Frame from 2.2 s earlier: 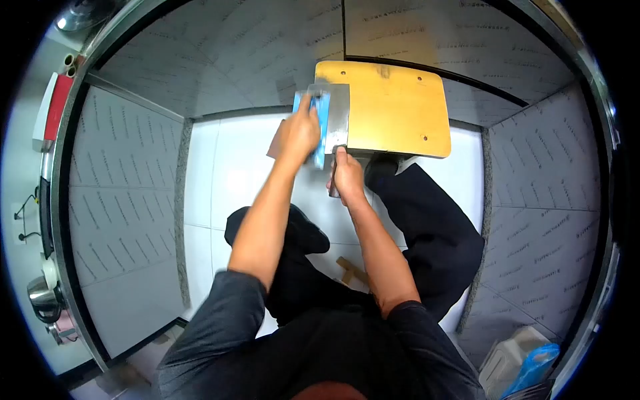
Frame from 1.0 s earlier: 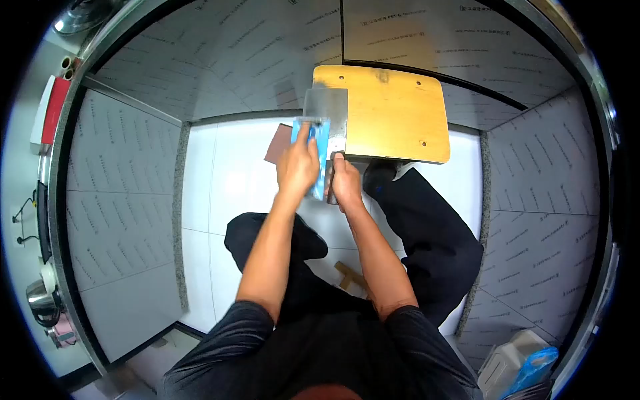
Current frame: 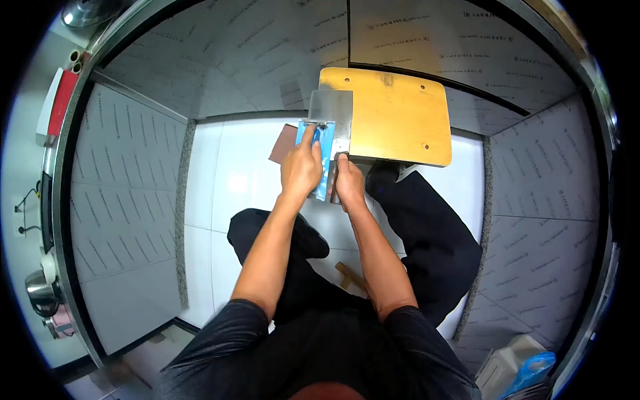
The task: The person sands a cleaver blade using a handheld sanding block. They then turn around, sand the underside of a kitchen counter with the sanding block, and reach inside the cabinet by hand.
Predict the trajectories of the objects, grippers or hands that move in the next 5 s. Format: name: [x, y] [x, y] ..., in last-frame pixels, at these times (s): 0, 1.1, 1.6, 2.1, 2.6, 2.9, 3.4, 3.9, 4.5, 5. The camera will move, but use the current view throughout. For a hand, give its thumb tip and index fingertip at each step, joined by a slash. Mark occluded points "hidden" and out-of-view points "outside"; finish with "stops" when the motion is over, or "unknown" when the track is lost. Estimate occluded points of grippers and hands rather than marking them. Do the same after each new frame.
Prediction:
blue handheld sanding block: [317, 159] [320, 153] [320, 127] [320, 157] [323, 127] [322, 142] [322, 129] [321, 158] [321, 134] [321, 156]
left hand: [318, 138]/[312, 121] [321, 134]/[317, 119] [324, 110]/[318, 99] [323, 136]/[317, 117] [327, 106]/[321, 93] [323, 123]/[317, 111] [324, 111]/[317, 100] [326, 135]/[322, 120] [323, 116]/[317, 105] [322, 133]/[319, 116]

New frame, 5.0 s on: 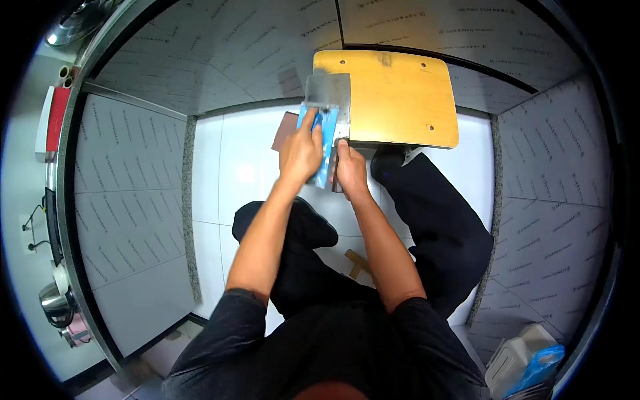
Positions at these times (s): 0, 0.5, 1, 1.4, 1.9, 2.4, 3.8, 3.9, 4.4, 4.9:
blue handheld sanding block: [319, 144] [314, 108] [318, 137] [320, 149] [315, 118] [316, 133] [316, 127] [314, 98] [314, 95] [312, 118]
left hand: [318, 120]/[314, 102] [316, 84]/[310, 73] [319, 121]/[313, 106] [322, 126]/[315, 109] [316, 100]/[310, 87] [316, 115]/[311, 102] [319, 108]/[312, 96] [316, 82]/[310, 72] [314, 77]/[309, 67] [313, 97]/[307, 83]

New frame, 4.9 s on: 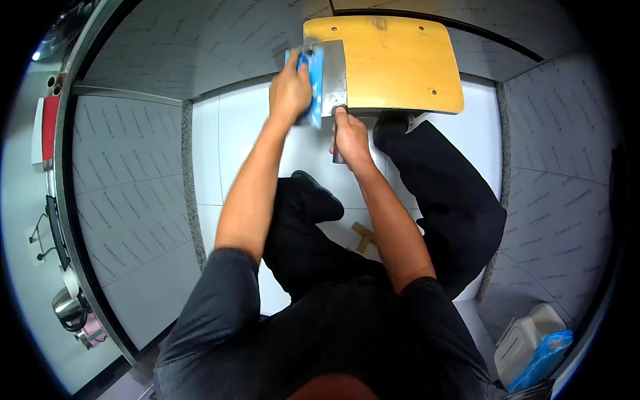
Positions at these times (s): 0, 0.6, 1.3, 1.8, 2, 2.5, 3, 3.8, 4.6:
steel cleaver with dark handle: [334, 85] [335, 85] [336, 85] [337, 85] [335, 84] [336, 83] [338, 84] [325, 88] [317, 117]
blue handheld sanding block: [305, 87] [310, 99] [312, 102] [311, 98] [309, 85] [312, 110] [313, 91] [303, 144] [278, 200]
left hand: [304, 65]/[297, 52] [310, 79]/[302, 67] [312, 81]/[303, 69] [312, 76]/[304, 64] [310, 66]/[301, 50] [310, 87]/[301, 71] [312, 70]/[304, 58] [297, 127]/[285, 107] [269, 184]/[279, 170]
right hand: [339, 110]/[333, 129] [342, 106]/[335, 130] [342, 107]/[333, 130] [342, 106]/[334, 129] [343, 107]/[334, 130] [338, 108]/[332, 128] [339, 110]/[332, 131] [340, 107]/[332, 127] [386, 163]/[356, 202]

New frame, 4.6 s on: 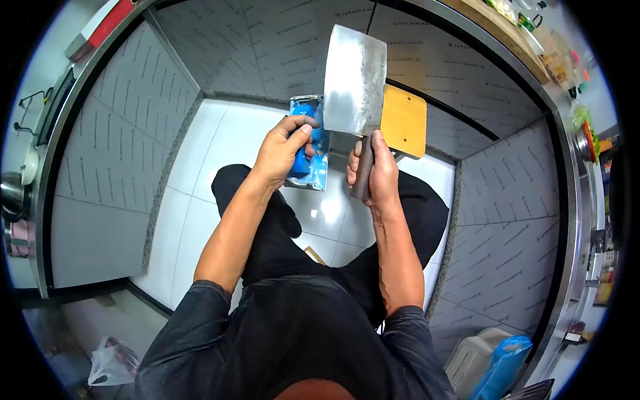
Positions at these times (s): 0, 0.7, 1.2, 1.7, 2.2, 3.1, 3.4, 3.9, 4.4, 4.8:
steel cleaver with dark handle: [357, 98] [358, 99] [338, 108] [315, 102] [325, 126] [328, 139] [328, 138] [330, 136] [328, 137] [323, 138]
blue handheld sanding block: [307, 143] [318, 140] [349, 121] [335, 98] [340, 132] [337, 163] [336, 164] [338, 159] stops
left hand: [310, 127]/[316, 125] [321, 121]/[327, 121] [323, 84]/[346, 98] [292, 74]/[321, 82] [310, 91]/[341, 107] [325, 109]/[348, 133] [325, 109]/[347, 133] [327, 110]/[348, 136] [329, 108]/[337, 140] [318, 100]/[340, 124]
right hand: [382, 131]/[358, 153] [385, 137]/[361, 160] [354, 139]/[339, 169] [365, 116]/[364, 128] [332, 102]/[332, 107] [328, 120]/[335, 126] [327, 118]/[333, 126] [332, 108]/[342, 123] [341, 93]/[343, 114] [327, 127]/[337, 131]

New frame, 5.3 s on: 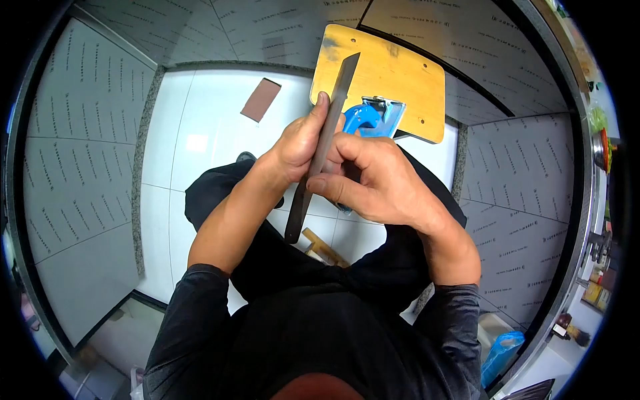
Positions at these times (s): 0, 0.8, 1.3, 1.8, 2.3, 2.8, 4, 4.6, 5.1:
steel cleaver with dark handle: [326, 140] [319, 138] [312, 135] [312, 136] [290, 107] [322, 90] [423, 105] [428, 111] [428, 111]
blue handheld sanding block: [368, 132] [367, 132] [359, 130] [357, 130] [318, 103] hidden [247, 69] [266, 73] [315, 104]
left hand: [316, 93]/[340, 131] [315, 92]/[324, 134] [306, 85]/[315, 135] [299, 83]/[316, 129] [260, 59]/[294, 87] [271, 68]/[308, 66] [218, 51]/[233, 53] [245, 53]/[262, 57] [326, 81]/[323, 76]
right hand: [322, 187]/[339, 181] [312, 195]/[339, 184] [306, 206]/[332, 193] [305, 215]/[328, 197] [417, 226]/[413, 211] [310, 187]/[329, 171] [404, 136]/[410, 146] [379, 159]/[385, 148] [401, 191]/[409, 183]

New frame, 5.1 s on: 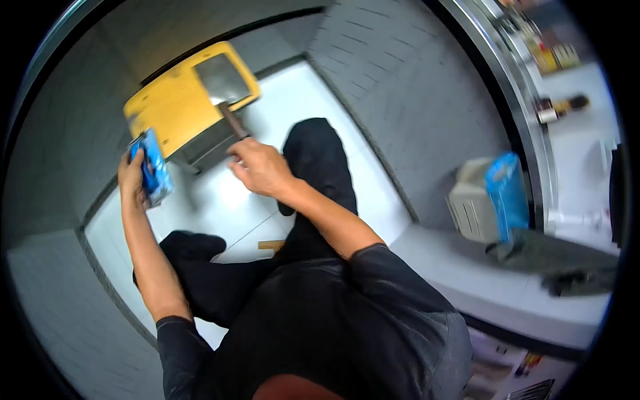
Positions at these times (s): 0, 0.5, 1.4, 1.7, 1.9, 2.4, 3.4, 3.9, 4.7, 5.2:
blue handheld sanding block: [151, 168] [139, 152] [312, 74] [391, 107] [422, 135] [445, 193] [420, 198] [407, 186] stops
beige bin with blue bag: [489, 198] [489, 198] [501, 205] [496, 210] [490, 222] [478, 264] [465, 278] stops
grey cabinet door: [440, 215] [440, 215] [451, 187] [444, 185] [440, 193] [437, 245] [452, 254] stops
left hand: [141, 148]/[141, 146] [126, 140]/[127, 139] [302, 54]/[296, 43] [405, 97]/[384, 56] [437, 137]/[435, 125] [465, 215]/[459, 208] [422, 227]/[430, 219] [411, 209]/[417, 200] [410, 196]/[417, 189] [410, 195]/[417, 192]
right hand: [233, 166]/[235, 154] [362, 139]/[365, 128] [501, 188]/[506, 192] [498, 211]/[500, 214] [496, 242]/[499, 243] [489, 286]/[494, 285] [439, 201]/[447, 195] [440, 205]/[441, 205] [422, 189]/[418, 201] [414, 178]/[414, 185]

